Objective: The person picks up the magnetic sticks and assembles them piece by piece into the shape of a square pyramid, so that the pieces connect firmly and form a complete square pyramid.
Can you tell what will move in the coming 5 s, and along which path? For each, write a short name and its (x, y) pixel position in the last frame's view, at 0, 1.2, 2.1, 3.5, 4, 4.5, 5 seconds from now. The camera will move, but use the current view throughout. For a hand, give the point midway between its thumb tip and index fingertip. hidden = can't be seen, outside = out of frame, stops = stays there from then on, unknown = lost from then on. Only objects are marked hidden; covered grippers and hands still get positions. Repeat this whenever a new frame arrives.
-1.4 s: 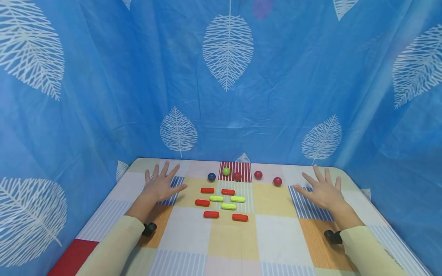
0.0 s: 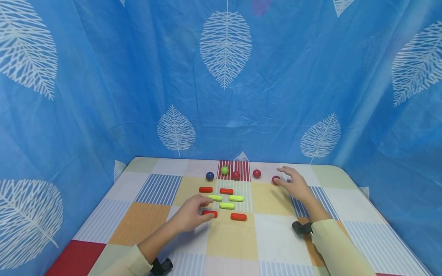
red magnetic stick: (210, 214) (210, 214) (211, 217) (238, 227) (246, 232) (249, 235) (250, 233)
red magnetic ball: (276, 180) (275, 180) (276, 180) (267, 216) (263, 232) stops
left hand: (215, 210) (211, 217) (212, 219) (240, 231) (247, 236) (249, 238) (247, 213)
right hand: (278, 175) (277, 180) (278, 180) (267, 218) (264, 234) (263, 238) (264, 238)

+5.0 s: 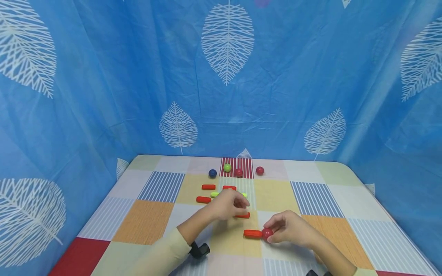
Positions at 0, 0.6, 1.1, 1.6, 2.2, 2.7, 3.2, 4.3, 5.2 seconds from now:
red magnetic ball: (239, 173) (239, 173) (239, 172) (239, 173) (239, 177) (237, 177) (239, 190) (237, 226) (238, 227)
left hand: (250, 212) (243, 174) (242, 173) (243, 175) (243, 178) (242, 178) (244, 192) (243, 230) (242, 223)

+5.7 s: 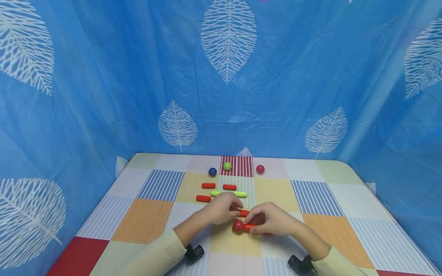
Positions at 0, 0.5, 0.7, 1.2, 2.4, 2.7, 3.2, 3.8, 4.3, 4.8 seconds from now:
red magnetic stick: (251, 228) (255, 228) (259, 227) (265, 228) stops
red magnetic ball: (267, 232) (272, 235) (276, 238) (278, 239) (265, 241) stops
red magnetic ball: (238, 226) (244, 223) (249, 221) (254, 217) (257, 213) (258, 213) stops
right hand: (249, 230) (253, 230) (257, 229) (259, 226) stops

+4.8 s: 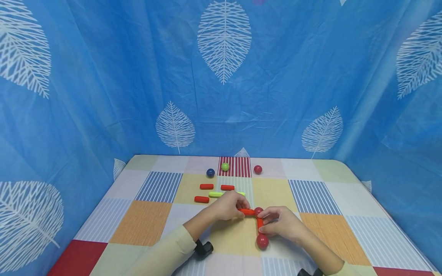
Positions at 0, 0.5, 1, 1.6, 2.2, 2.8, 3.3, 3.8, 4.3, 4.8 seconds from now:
red magnetic ball: (258, 169) (258, 169) (258, 169) (258, 169) (258, 169) (259, 170) (258, 174) (255, 172) (247, 185) (240, 201)
left hand: (249, 216) (254, 214) (255, 211) (257, 176) (259, 170) (261, 170) (262, 174) (259, 173) (251, 186) (245, 203)

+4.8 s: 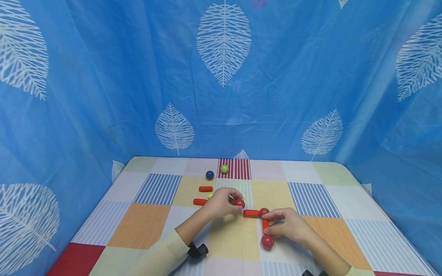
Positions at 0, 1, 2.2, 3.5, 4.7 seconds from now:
red magnetic stick: (265, 225) (266, 225) (267, 226) (261, 218) (260, 221)
red magnetic ball: (267, 242) (268, 241) (269, 242) (259, 206) (258, 208)
red magnetic ball: (264, 213) (265, 213) (265, 213) (263, 231) (262, 236)
red magnetic stick: (251, 213) (251, 213) (252, 213) (248, 233) (248, 235)
red magnetic ball: (240, 204) (238, 212) (239, 213) (234, 232) (233, 234)
left hand: (245, 206) (243, 214) (237, 219) (239, 236) (231, 216)
right hand: (265, 227) (266, 227) (263, 214) (262, 235) (263, 219)

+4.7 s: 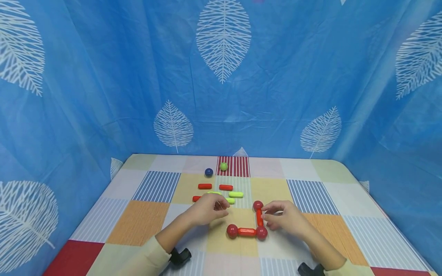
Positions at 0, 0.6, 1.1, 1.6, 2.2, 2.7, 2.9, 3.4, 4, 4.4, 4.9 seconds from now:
yellow-green magnetic stick: (229, 201) (229, 201) (229, 201) (228, 202) (234, 202) (241, 203) (243, 204) stops
left hand: (230, 213) (228, 203) (230, 204) (231, 205) (236, 206) (243, 207) (245, 208) (246, 209) (239, 181) (230, 165) (229, 164)
right hand: (262, 216) (261, 207) stops

